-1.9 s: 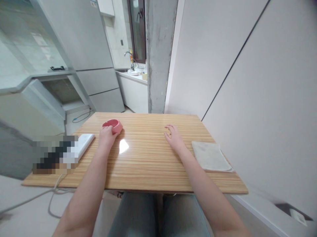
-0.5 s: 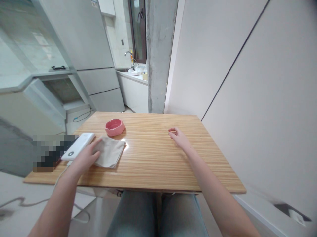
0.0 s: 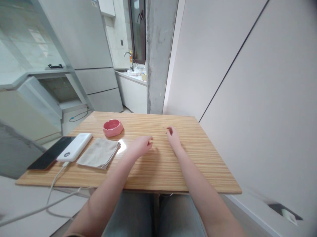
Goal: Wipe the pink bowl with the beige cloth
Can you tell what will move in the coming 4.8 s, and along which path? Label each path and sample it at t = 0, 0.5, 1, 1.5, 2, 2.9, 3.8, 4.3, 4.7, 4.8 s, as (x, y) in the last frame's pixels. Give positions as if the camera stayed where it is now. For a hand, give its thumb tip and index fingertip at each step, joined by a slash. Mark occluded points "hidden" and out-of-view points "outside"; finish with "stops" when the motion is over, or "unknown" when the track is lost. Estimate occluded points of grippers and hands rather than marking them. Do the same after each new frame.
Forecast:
pink bowl: (113, 128) (113, 128) (113, 128) (113, 127) (158, 135) (159, 138) (159, 138) (158, 136) (158, 129) (158, 128)
beige cloth: (99, 153) (99, 153) (99, 153) (99, 153) (99, 153) (104, 153) (172, 131) (163, 135) (165, 130) (165, 130)
left hand: (151, 143)/(153, 140) (162, 140)/(165, 138) (160, 140)/(163, 138) (121, 130)/(118, 128) (162, 142)/(161, 142) (92, 149)/(92, 144) (157, 124)/(157, 123) (155, 133)/(157, 132) unknown
right hand: (167, 131)/(165, 129) (161, 138)/(158, 137) (162, 137)/(158, 137) (164, 136)/(160, 136) (169, 128)/(166, 126) (175, 126)/(169, 124) (176, 127)/(177, 123) (158, 145)/(158, 140) (160, 139)/(157, 138) (159, 139)/(157, 138)

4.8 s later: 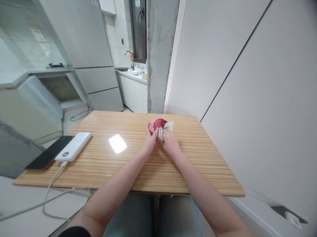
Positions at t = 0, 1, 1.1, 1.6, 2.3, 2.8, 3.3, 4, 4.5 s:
pink bowl: (158, 128) (155, 131) (156, 129) (154, 129) (150, 128) (155, 127) stops
beige cloth: (165, 130) (160, 137) (161, 135) (159, 136) (160, 132) (161, 135) (161, 134) (161, 135) (159, 137)
left hand: (158, 129)/(150, 123) (156, 131)/(153, 121) (157, 129)/(151, 120) (154, 130)/(149, 120) (149, 129)/(145, 120) (156, 127)/(148, 120) (156, 128)/(149, 119) (154, 131)/(151, 119) (158, 131)/(150, 121)

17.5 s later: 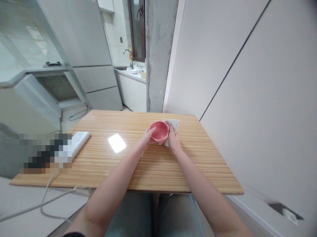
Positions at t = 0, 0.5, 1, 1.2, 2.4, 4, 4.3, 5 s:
pink bowl: (159, 132) (158, 130) (157, 130) (156, 131) (154, 131) (153, 129) (161, 130) (192, 129)
beige cloth: (171, 130) (168, 134) (165, 138) (165, 138) (162, 139) (161, 147) (161, 147) (165, 145)
left hand: (156, 126)/(158, 126) (156, 127)/(155, 124) (152, 125)/(151, 125) (151, 126)/(150, 126) (148, 125)/(147, 125) (145, 123)/(149, 122) unknown
right hand: (171, 127)/(168, 125) (169, 127)/(166, 126) (166, 128)/(163, 127) (166, 128)/(163, 127) (163, 128)/(160, 128) (166, 127)/(166, 124) (166, 129)/(167, 121) (198, 127)/(199, 126)

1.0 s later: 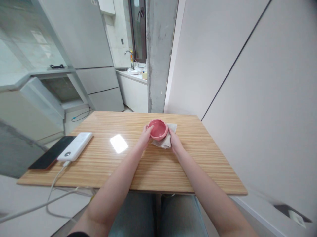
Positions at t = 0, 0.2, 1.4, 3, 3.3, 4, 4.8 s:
pink bowl: (158, 130) (158, 132) (155, 131) (154, 129) (163, 130) (194, 129) (194, 130)
beige cloth: (166, 138) (167, 138) (164, 139) (162, 147) (162, 147) (166, 145) (165, 143)
left hand: (153, 125)/(152, 125) (152, 126)/(152, 126) (150, 125)/(148, 125) (147, 123)/(150, 122) unknown
right hand: (167, 128)/(164, 127) (168, 128)/(165, 127) (164, 128)/(161, 128) (167, 127)/(167, 124) (167, 129)/(168, 121) (200, 127)/(201, 126) (195, 123)/(198, 117)

